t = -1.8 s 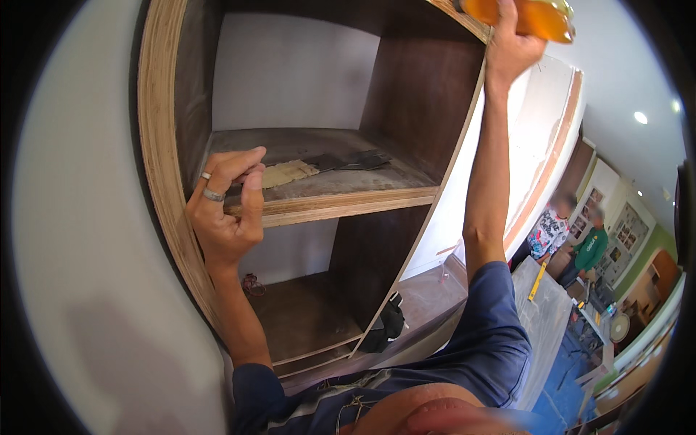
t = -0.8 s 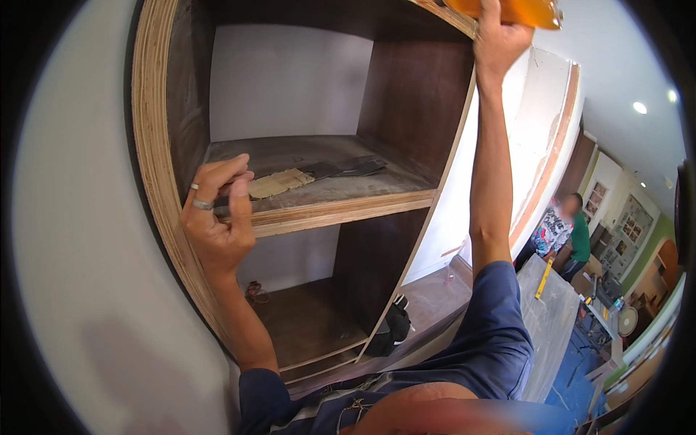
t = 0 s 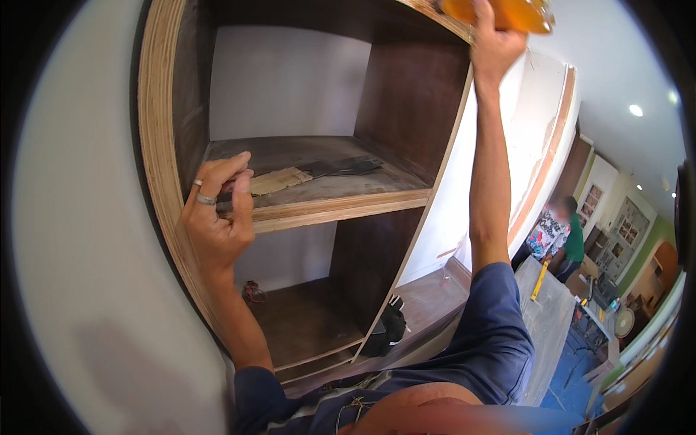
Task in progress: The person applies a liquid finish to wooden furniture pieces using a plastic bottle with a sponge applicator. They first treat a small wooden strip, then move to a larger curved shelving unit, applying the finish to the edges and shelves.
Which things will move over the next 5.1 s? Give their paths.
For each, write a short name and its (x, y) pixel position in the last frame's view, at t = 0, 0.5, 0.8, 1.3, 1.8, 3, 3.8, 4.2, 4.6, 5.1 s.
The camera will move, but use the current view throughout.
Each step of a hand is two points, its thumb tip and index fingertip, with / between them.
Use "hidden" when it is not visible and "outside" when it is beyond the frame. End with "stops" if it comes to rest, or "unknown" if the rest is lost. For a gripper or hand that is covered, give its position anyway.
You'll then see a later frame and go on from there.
plastic bottle of amber liquid: (497, 11) (500, 3) (481, 5) (475, 5) (499, 9) outside (487, 7) outside (502, 1) (494, 10)
right hand: outside outside outside outside (518, 0)/outside outside outside outside outside outside

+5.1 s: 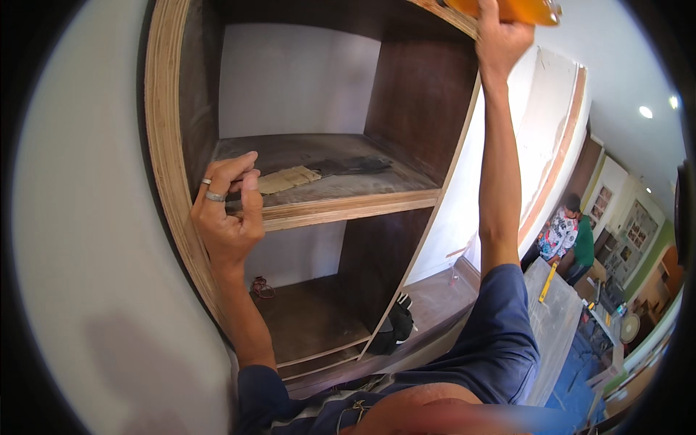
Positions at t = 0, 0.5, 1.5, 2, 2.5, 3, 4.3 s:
plastic bottle of amber liquid: (503, 8) (565, 162) (480, 267) (473, 264) (522, 184) outside outside
right hand: outside (573, 161)/(567, 151) (486, 266)/(481, 256) (477, 261)/(467, 249) (527, 186)/(529, 167) outside outside

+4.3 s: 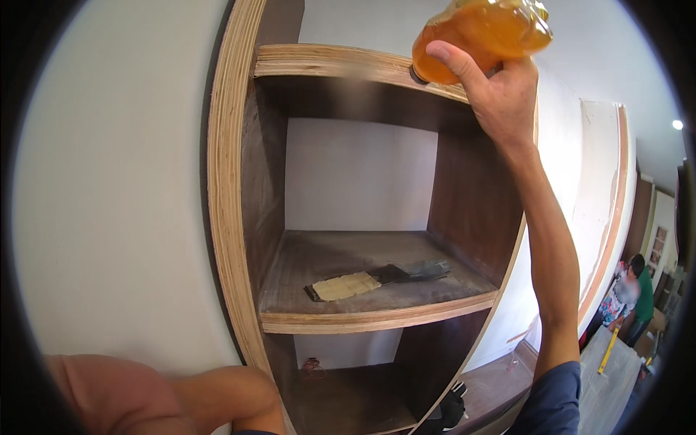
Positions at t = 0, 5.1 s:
plastic bottle of amber liquid: (478, 38) (463, 17)
right hand: (447, 60)/(459, 42) (430, 27)/(446, 16)

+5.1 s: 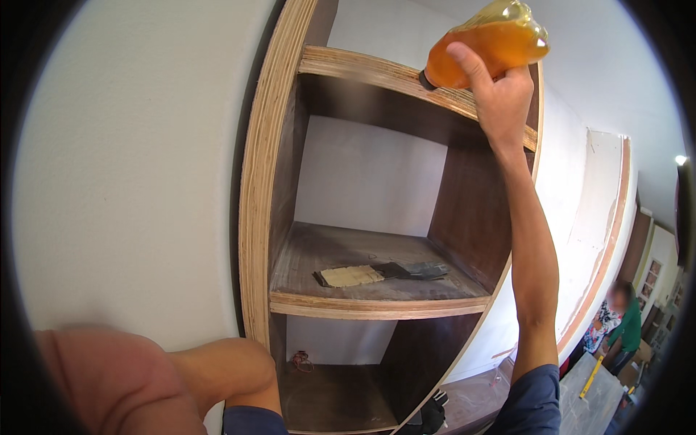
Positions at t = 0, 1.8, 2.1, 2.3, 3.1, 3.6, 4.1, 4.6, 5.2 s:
plastic bottle of amber liquid: (487, 48) (448, 37) (504, 76) (496, 72) (464, 267) (398, 284) outside (368, 7) (403, 40)
right hand: (458, 53)/(472, 44) (414, 60)/(426, 40) (464, 85)/(474, 67) (459, 88)/(469, 70) (474, 263)/(440, 250) (443, 278)/(450, 264) (519, 270)/(515, 268) (506, 274)/(511, 269) (490, 262)/(515, 252)

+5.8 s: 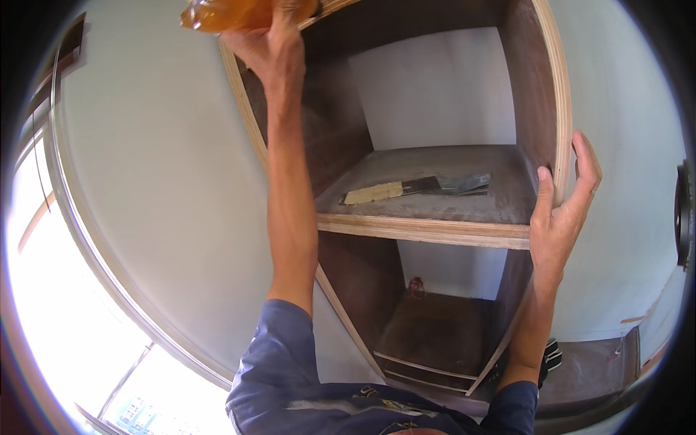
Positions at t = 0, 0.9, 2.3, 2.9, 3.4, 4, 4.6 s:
plastic bottle of amber liquid: (248, 11) (234, 31) hidden (223, 41) (221, 47) (212, 52) (227, 44)
left hand: outside (263, 12)/(236, 5) outside (247, 15)/(224, 15) (242, 17)/(216, 18) (203, 38)/(196, 36) (247, 14)/(214, 15)
right hand: (549, 166)/(576, 134) (549, 173)/(563, 136) (546, 175)/(559, 138) stops

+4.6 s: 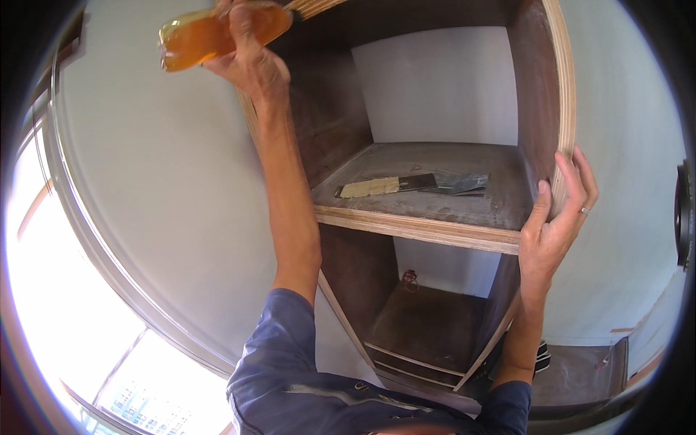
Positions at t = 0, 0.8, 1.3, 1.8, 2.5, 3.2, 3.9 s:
plastic bottle of amber liquid: (226, 34) (252, 7) (249, 8) (229, 13) (281, 83) (359, 195) (545, 22)
left hand: (248, 4)/(214, 3) outside outside outside outside (378, 168)/(343, 138) (383, 153)/(337, 117)
right hand: (548, 185)/(559, 151) (547, 183)/(557, 153) (548, 184)/(557, 154) (548, 185)/(554, 154) (548, 183)/(553, 153) (465, 224)/(493, 172) (481, 18)/outside

